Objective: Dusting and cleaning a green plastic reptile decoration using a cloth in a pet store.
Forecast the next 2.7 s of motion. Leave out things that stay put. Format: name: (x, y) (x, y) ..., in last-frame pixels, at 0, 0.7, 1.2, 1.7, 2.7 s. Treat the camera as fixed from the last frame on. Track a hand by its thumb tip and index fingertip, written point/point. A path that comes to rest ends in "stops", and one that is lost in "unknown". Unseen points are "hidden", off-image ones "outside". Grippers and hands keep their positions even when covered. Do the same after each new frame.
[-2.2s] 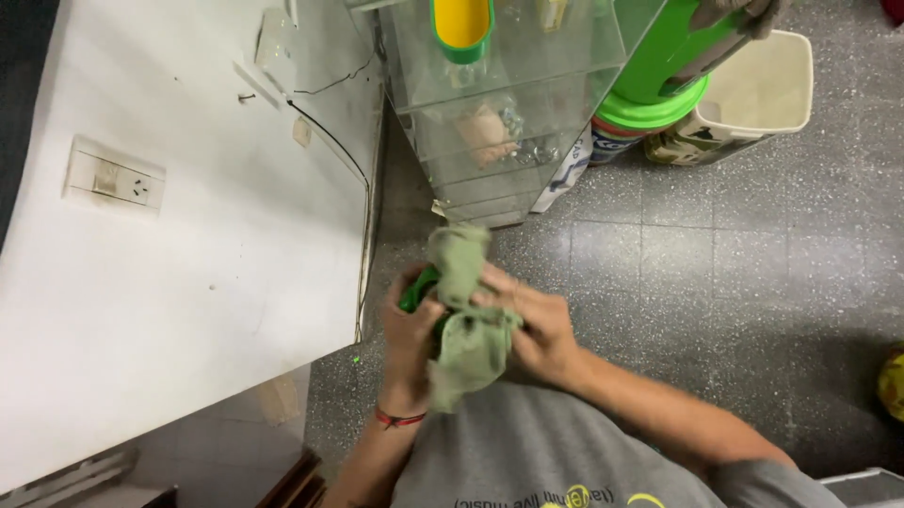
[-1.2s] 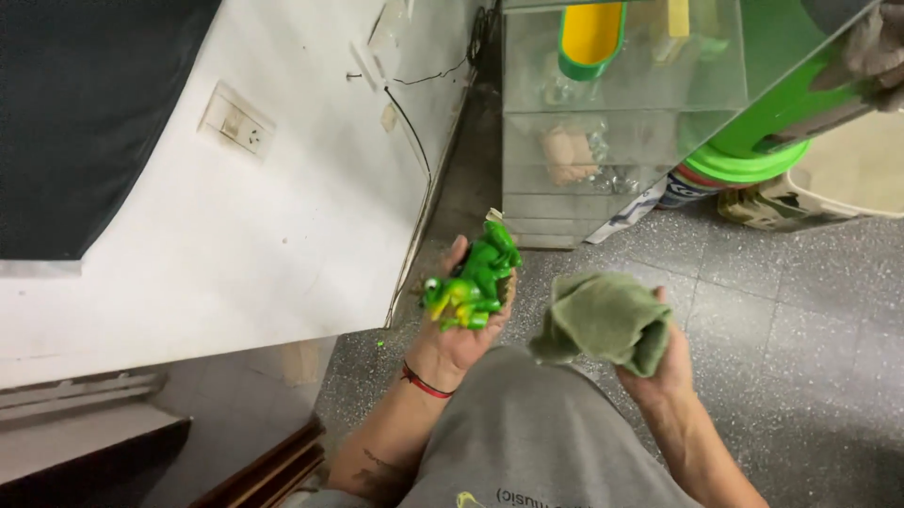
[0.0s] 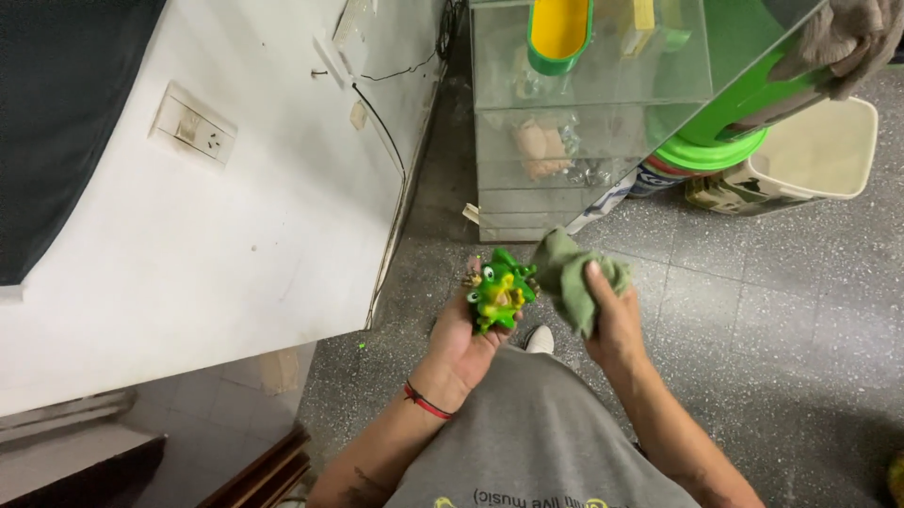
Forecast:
green frog figurine: (500, 291) (551, 306) (553, 310) (558, 322) (545, 337)
olive green cloth: (576, 278) (592, 268) (561, 253) (536, 274) (544, 283)
small shiny metallic insert: hidden (541, 315) (545, 319) (546, 328) (502, 302)
left hand: (472, 269)/(497, 283) (561, 358)/(527, 282) (532, 308)/(519, 272) (565, 339)/(537, 298) (488, 291)/(505, 289)
right hand: (589, 254)/(580, 266) (578, 250)/(574, 260) (591, 238)/(556, 249) (568, 271)/(547, 276) (565, 278)/(541, 289)

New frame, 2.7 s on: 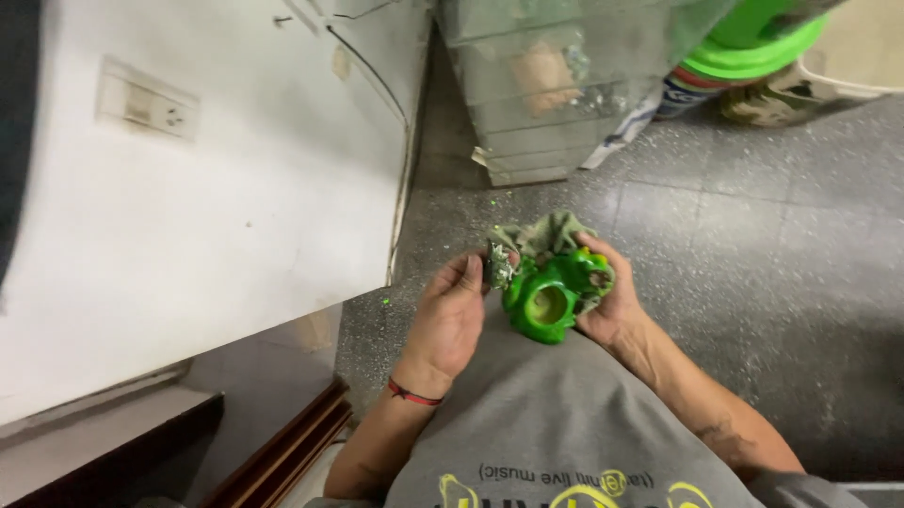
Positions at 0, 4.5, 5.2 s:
small shiny metallic insert: (499, 264) (481, 281) (487, 284)
left hand: (482, 253)/(501, 248) (514, 279)/(489, 258) (462, 275)/(504, 256)

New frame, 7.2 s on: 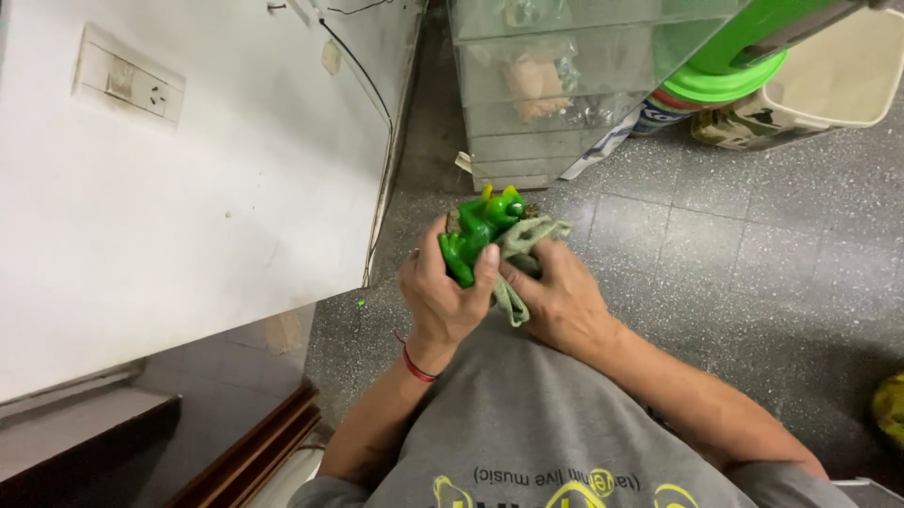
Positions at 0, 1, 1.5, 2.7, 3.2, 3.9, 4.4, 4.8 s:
green frog figurine: (477, 233) (499, 250) (448, 259) (480, 278) (507, 282) (516, 265) (426, 259) (475, 268)
olive green cloth: (523, 255) (529, 289) (606, 272) (516, 311) (538, 327) (539, 342) (595, 292) (513, 325)
left hand: (489, 249)/(456, 218) (514, 276)/(486, 231) (454, 284)/(474, 222) (487, 258)/(483, 284) (505, 313)/(480, 261) (512, 273)/(525, 254) (396, 244)/(453, 239) (471, 251)/(500, 254)
right hand: (506, 293)/(494, 266) (513, 301)/(512, 289) (569, 322)/(544, 278) (525, 317)/(497, 304) (516, 317)/(509, 281) (531, 337)/(511, 301) (576, 302)/(579, 270) (515, 324)/(504, 317)

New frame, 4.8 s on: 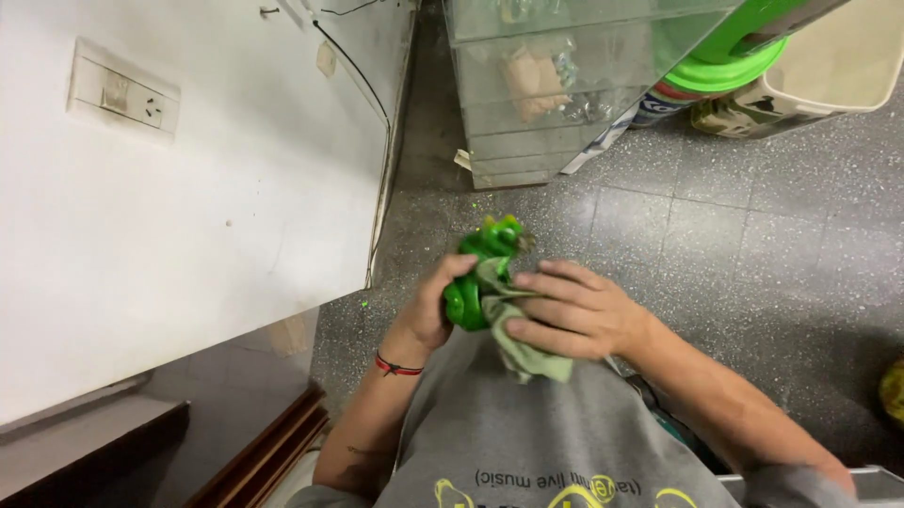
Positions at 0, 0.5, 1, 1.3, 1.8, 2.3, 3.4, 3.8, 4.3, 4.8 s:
green frog figurine: (480, 271) (487, 265) (459, 252) (487, 263) (509, 243) (427, 247) (455, 247) (487, 258) (517, 263) (508, 262)
olive green cloth: (520, 327) (523, 338) (627, 285) (535, 311) (542, 294) (638, 274) (552, 311) (578, 301) (568, 306) (574, 310)
small shiny metallic insert: hidden hidden hidden hidden hidden hidden hidden (541, 283) (531, 280) (522, 278)
left hand: (475, 254)/(504, 256) (493, 269)/(492, 272) (460, 246)/(491, 240) (486, 252)/(499, 267) (515, 277)/(492, 226) (392, 242)/(454, 230) (423, 247)/(473, 220) (471, 258)/(496, 221) (527, 284)/(518, 221) (496, 257)/(515, 225)
right hand: (522, 326)/(511, 320) (512, 351)/(493, 302) (598, 275)/(585, 231) (541, 328)/(530, 319) (514, 292)/(512, 265) (676, 252)/(623, 233) (526, 299)/(519, 279) (539, 301)/(549, 269) (547, 293)/(557, 304) (545, 285)/(547, 293)

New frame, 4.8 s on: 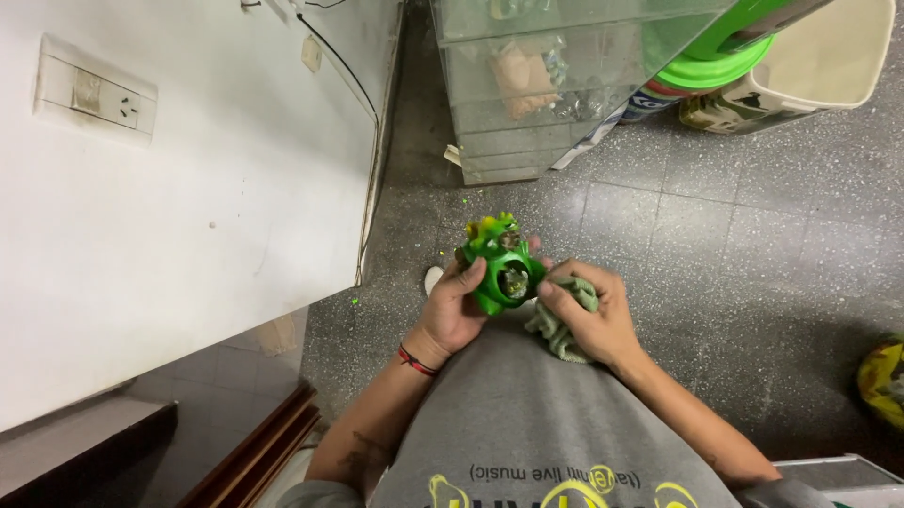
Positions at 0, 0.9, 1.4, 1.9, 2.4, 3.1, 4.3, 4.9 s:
green frog figurine: (500, 264) (500, 259) (510, 261) (495, 256) (503, 260) (506, 262) (501, 266) (483, 254)
olive green cloth: (566, 313) (555, 301) stops
small shiny metallic insert: (514, 281) (525, 279) (529, 277) (514, 269) (517, 275) (527, 274) (522, 282) (498, 261)
left hand: (488, 259)/(507, 227) (499, 267)/(500, 228) (506, 277)/(500, 234) (498, 266)/(500, 227) (497, 270)/(493, 229) (505, 271)/(504, 235) (507, 275)/(505, 235) (474, 259)/(479, 221)
right hand: (537, 288)/(540, 296) (520, 297)/(538, 283) (523, 288)/(545, 278) (519, 287)/(526, 273) (528, 290)/(528, 273) (522, 294)/(531, 261) (524, 278)/(529, 273) (517, 295)/(540, 237)

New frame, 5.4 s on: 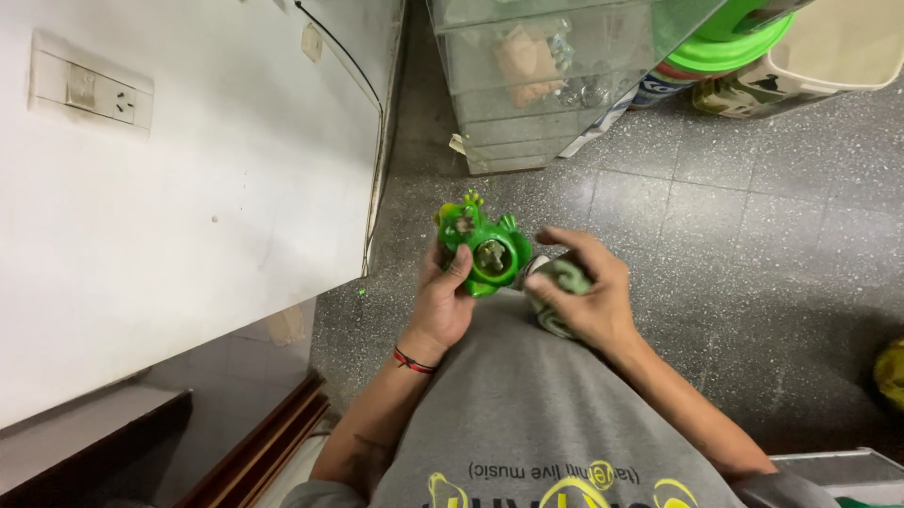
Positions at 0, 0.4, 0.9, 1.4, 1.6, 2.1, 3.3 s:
green frog figurine: (482, 247) (496, 259) (480, 267) (489, 267) (494, 278) (507, 312) (497, 271)
olive green cloth: (561, 291) (591, 234) (535, 280) (546, 281) (551, 295) (552, 300) (570, 314)
small shiny metallic insert: (492, 257) (504, 271) (495, 281) (502, 283) (507, 302) (514, 325) (498, 281)
left hand: (471, 248)/(468, 215) (515, 288)/(470, 223) (521, 302)/(485, 237) (532, 296)/(493, 244) (538, 317)/(499, 259) (535, 341)/(509, 278) (520, 286)/(483, 240)
right hand: (526, 280)/(545, 225) (602, 234)/(606, 189) (521, 307)/(518, 248) (525, 286)/(531, 256) (538, 294)/(533, 270) (538, 289)/(539, 270) (543, 317)/(539, 280)

